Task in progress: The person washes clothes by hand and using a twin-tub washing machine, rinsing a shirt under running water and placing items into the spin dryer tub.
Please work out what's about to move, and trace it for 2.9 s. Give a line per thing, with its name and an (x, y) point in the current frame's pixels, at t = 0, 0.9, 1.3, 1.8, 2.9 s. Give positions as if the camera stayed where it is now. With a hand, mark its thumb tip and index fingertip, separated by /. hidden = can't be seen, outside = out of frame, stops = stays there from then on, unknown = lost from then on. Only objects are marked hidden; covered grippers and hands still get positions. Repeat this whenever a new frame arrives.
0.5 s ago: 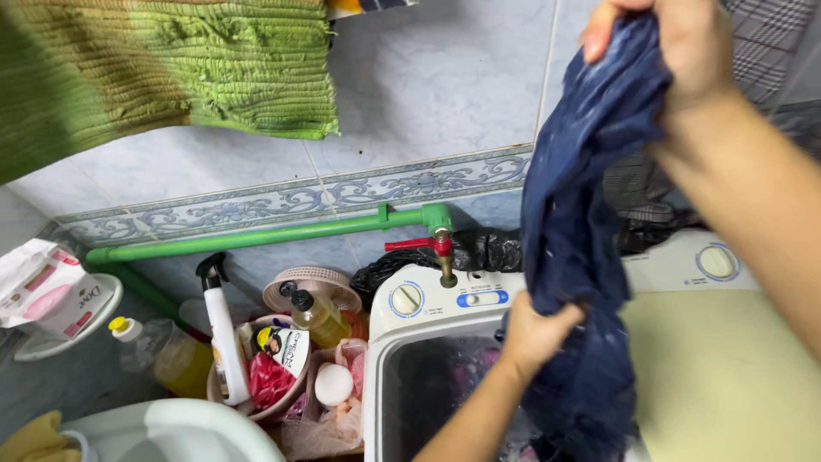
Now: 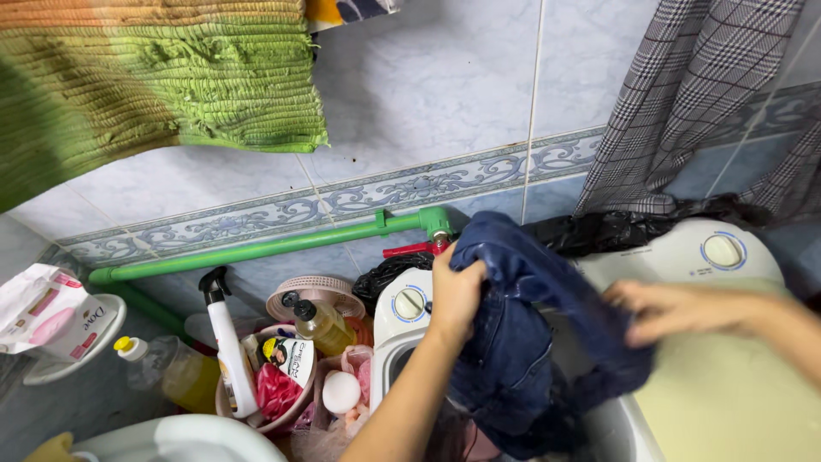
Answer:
wet dark blue jeans: (526, 327) (539, 336) (537, 348) (588, 239) (563, 166)
left hand: (489, 264)/(493, 249) (620, 241)/(575, 165) (589, 232)/(545, 179) (587, 307)/(517, 208) (577, 210)/(516, 158)
right hand: (631, 331)/(607, 303) (519, 295)/(516, 257) (512, 286)/(525, 239) (560, 213)/(564, 185) (555, 369)/(582, 258)

